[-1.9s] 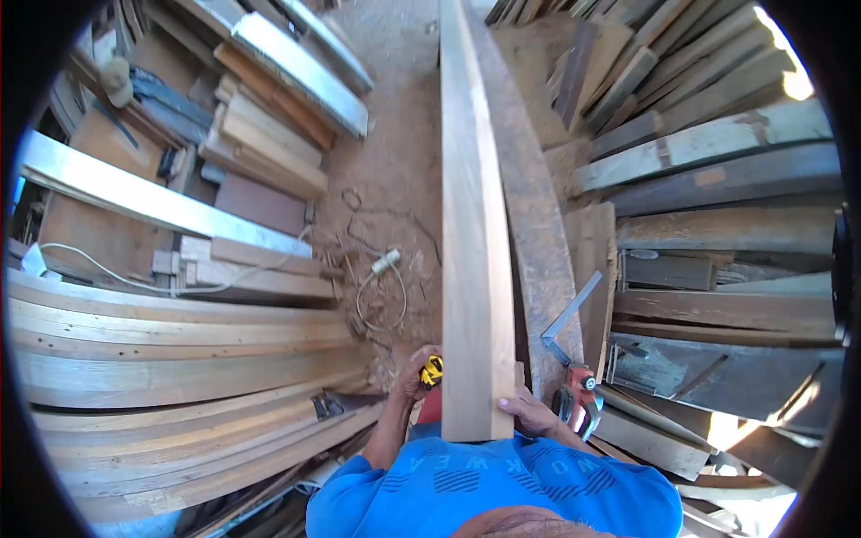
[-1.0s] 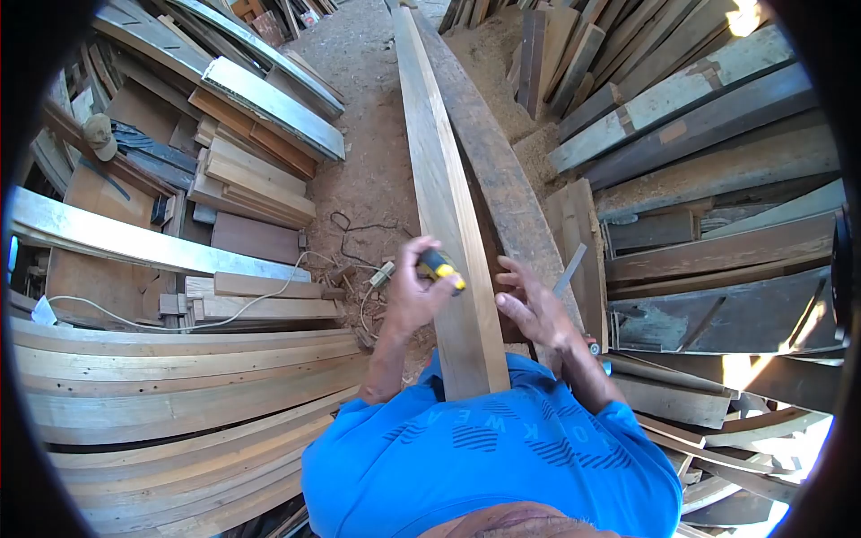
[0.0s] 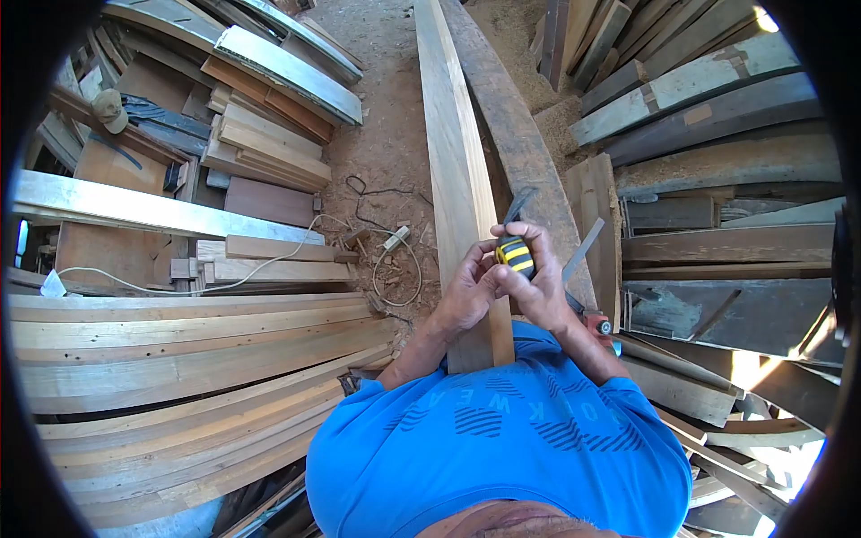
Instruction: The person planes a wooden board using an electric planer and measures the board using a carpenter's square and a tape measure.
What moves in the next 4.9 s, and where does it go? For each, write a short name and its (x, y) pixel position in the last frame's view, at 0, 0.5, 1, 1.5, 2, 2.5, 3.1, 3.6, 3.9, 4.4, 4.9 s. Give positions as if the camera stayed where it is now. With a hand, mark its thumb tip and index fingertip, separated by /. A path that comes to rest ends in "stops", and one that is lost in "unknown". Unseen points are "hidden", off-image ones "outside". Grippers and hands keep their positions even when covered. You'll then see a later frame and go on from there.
long pale wooden board: (460, 168) (460, 168) (460, 168) (460, 168) (460, 168) (464, 194) (467, 201) (479, 198) (479, 187) (501, 138) (561, 155)
yellow and black tape measure: (514, 256) (514, 271) (533, 249) (572, 236) (572, 238) (566, 278) (551, 292) (554, 296) (554, 285) (563, 280) (564, 295)
left hand: (498, 267)/(503, 246) (498, 272)/(495, 262) (438, 256)/(433, 256) (435, 249)/(431, 252) (434, 249)/(432, 250) (417, 273)/(448, 279) (438, 303)/(449, 293) (439, 302)/(447, 293) (433, 287)/(454, 278) (436, 259)/(498, 252) (455, 259)/(517, 264)
right hand: (499, 270)/(509, 228) (504, 293)/(505, 248) (530, 267)/(535, 239) (568, 254)/(558, 229) (567, 253)/(559, 229) (570, 287)/(561, 273) (549, 301)/(544, 286) (550, 304)/(547, 288) (549, 292)/(542, 272) (555, 282)/(569, 268) (562, 320)/(573, 297)

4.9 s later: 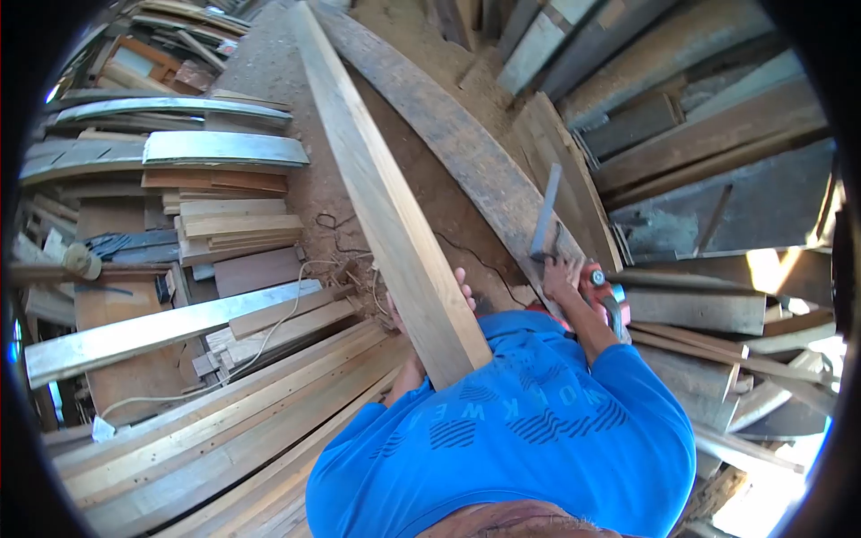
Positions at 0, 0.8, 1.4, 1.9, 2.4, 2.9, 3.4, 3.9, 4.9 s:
long pale wooden board: (379, 191) (420, 179) (464, 161) (503, 162) (498, 147) (559, 86) (524, 148) (312, 66) (355, 143)
yellow and black tape measure: (543, 260) (554, 280) stops
left hand: (390, 292)/(454, 270) (312, 440)/(407, 308) (390, 264)/(277, 194) (581, 535)/outside (382, 187)/(307, 108) (300, 443)/(158, 228) (188, 456)/(205, 236) (191, 225)/(202, 204) (441, 386)/(456, 376)
right hand: (550, 286)/(553, 259) (434, 209)/(434, 135) unknown

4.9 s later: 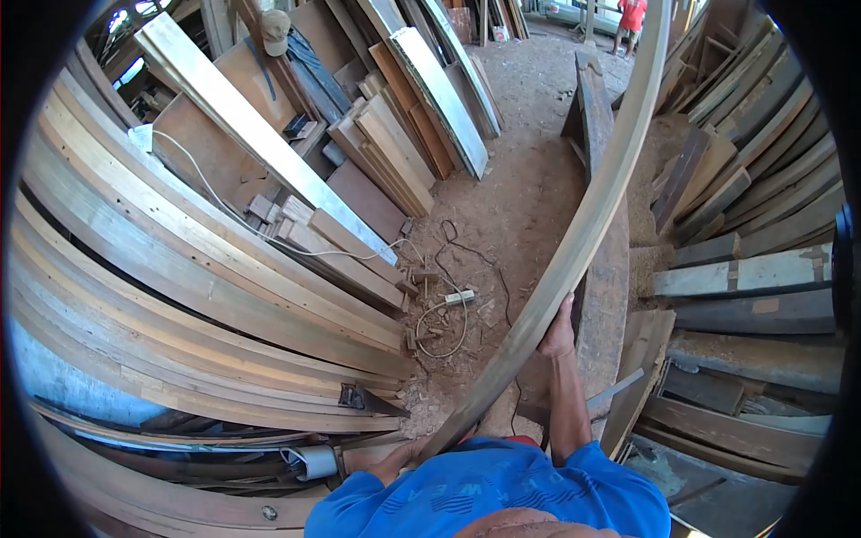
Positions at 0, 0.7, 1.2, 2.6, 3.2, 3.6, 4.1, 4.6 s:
long pale wooden board: (587, 235) (551, 263) (536, 272) (555, 296) (555, 312) stops
yellow and black tape measure: (571, 440) (571, 440) (571, 440) (571, 440) (575, 431) (530, 405) (548, 390) (561, 383)
left hand: (442, 434)/(453, 437) (420, 455)/(432, 463) (437, 412)/(451, 423) (495, 366)/(485, 371) (502, 378)/(492, 370) (524, 397)/(524, 400) (503, 359)/(501, 362) (510, 352)/(507, 354)
right hand: (576, 291)/(541, 287) (550, 297)/(522, 296) (540, 287)/(520, 286) (575, 396)/(589, 395) (566, 433)/(582, 425) (528, 400)/(526, 399) (541, 396)/(548, 382) (556, 389)/(561, 375)

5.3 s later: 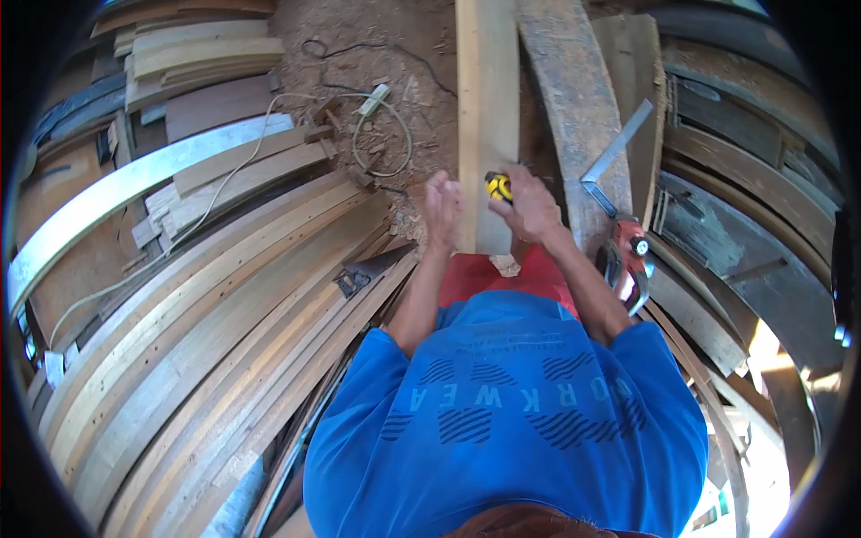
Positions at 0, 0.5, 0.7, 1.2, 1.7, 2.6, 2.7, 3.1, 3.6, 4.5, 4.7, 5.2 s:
long pale wooden board: (488, 74) (488, 76) (489, 70) outside outside (461, 7) (467, 7) (474, 35) (478, 41) outside outside hidden
yellow and black tape measure: (498, 187) (390, 217) (378, 190) (649, 268) (676, 393) (687, 390) stops
left hand: (449, 186)/(448, 174) (405, 216)/(396, 215) (391, 185)/(389, 188) (534, 196)/(515, 155) (487, 182)/(466, 188) (466, 187)/(452, 192) (472, 191)/(460, 195) (471, 200)/(469, 199) (453, 195)/(473, 196) (519, 196)/(543, 204) (542, 175)/(571, 184) unknown
right hand: (490, 205)/(501, 169) (509, 200)/(519, 178) (513, 205)/(523, 180) (649, 263)/(649, 241) (676, 386)/(678, 397) (693, 373)/(700, 383) (710, 350)/(718, 352) (557, 231)/(564, 218) (488, 244)/(509, 245) (541, 244)/(561, 231) (565, 233)/(586, 223) unknown

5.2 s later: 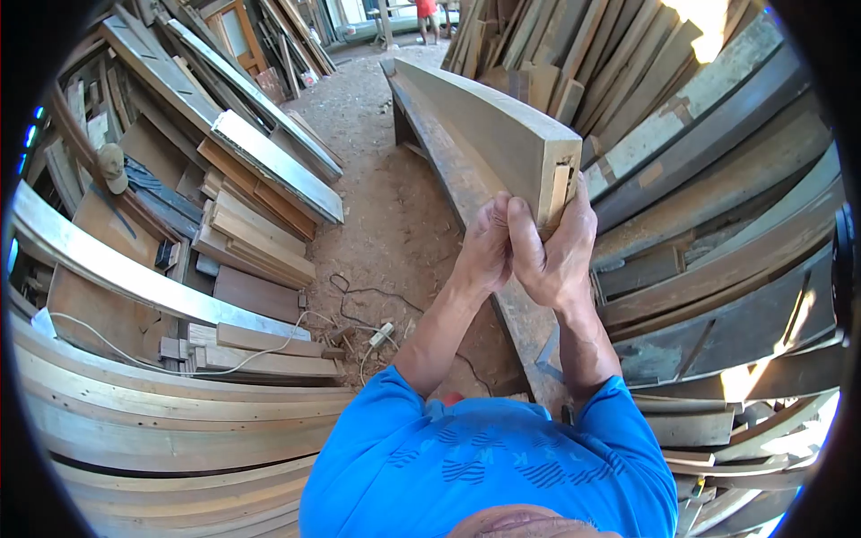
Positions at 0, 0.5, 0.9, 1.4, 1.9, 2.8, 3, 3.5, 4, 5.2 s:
long pale wooden board: (484, 128) (478, 110) (471, 121) (453, 135) (507, 227) (501, 245) (506, 247) (508, 245) (522, 238) (522, 238)
red electric planer: (587, 414) (587, 414) (587, 414) (587, 414) (587, 414) (587, 414) (587, 414) (587, 414) (604, 416) (558, 353)
metal carpenter's square: (546, 352) (546, 352) (546, 352) (546, 352) (546, 352) (559, 331) (568, 331) (573, 331) (583, 327) (605, 342)
left hand: (495, 197)/(540, 193) (485, 180)/(534, 168) (493, 197)/(517, 175) (479, 210)/(503, 190) (505, 303)/(523, 314) (532, 324)/(515, 318) (538, 323)/(520, 313) (542, 319)/(519, 307) (576, 379)/(584, 359) (491, 431)/(489, 426)
right hand: (514, 209)/(544, 156) (508, 183)/(546, 130) (495, 206)/(538, 142) (485, 221)/(532, 149) (528, 351)/(543, 322) (559, 369)/(558, 361) (560, 369)/(559, 358) (608, 386)/(614, 388) (614, 415)/(614, 417) (572, 350)/(567, 354)

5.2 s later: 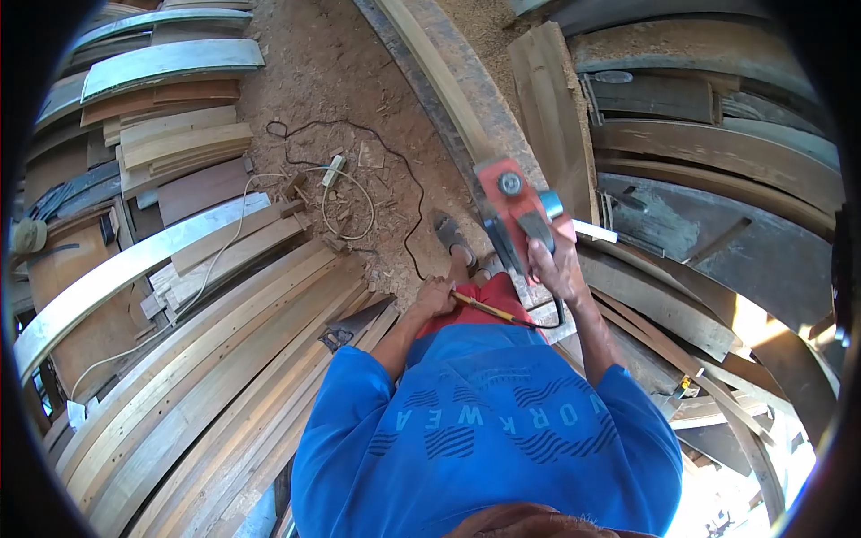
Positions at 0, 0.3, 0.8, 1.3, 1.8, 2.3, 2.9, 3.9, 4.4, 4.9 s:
red electric planer: (522, 218) (466, 114) (541, 239) (464, 99) (536, 249) (478, 119) (539, 250) outside (472, 96) (528, 232)
left hand: (451, 298)/(449, 288) (450, 289)/(445, 282) (464, 306)/(461, 300) (443, 279)/(437, 272) (463, 307)/(462, 295) (444, 284)/(439, 275) (459, 301)/(458, 289) (424, 204)/(419, 202) (432, 260)/(430, 255) (455, 283)/(453, 273)
right hand: (532, 241)/(529, 236) (463, 106)/(475, 131) (554, 263)/(550, 245) (459, 75)/(461, 93) (548, 278)/(543, 258) (472, 102)/(475, 123) (550, 282)/(543, 270) outside (469, 79)/(478, 104) (535, 260)/(538, 239)

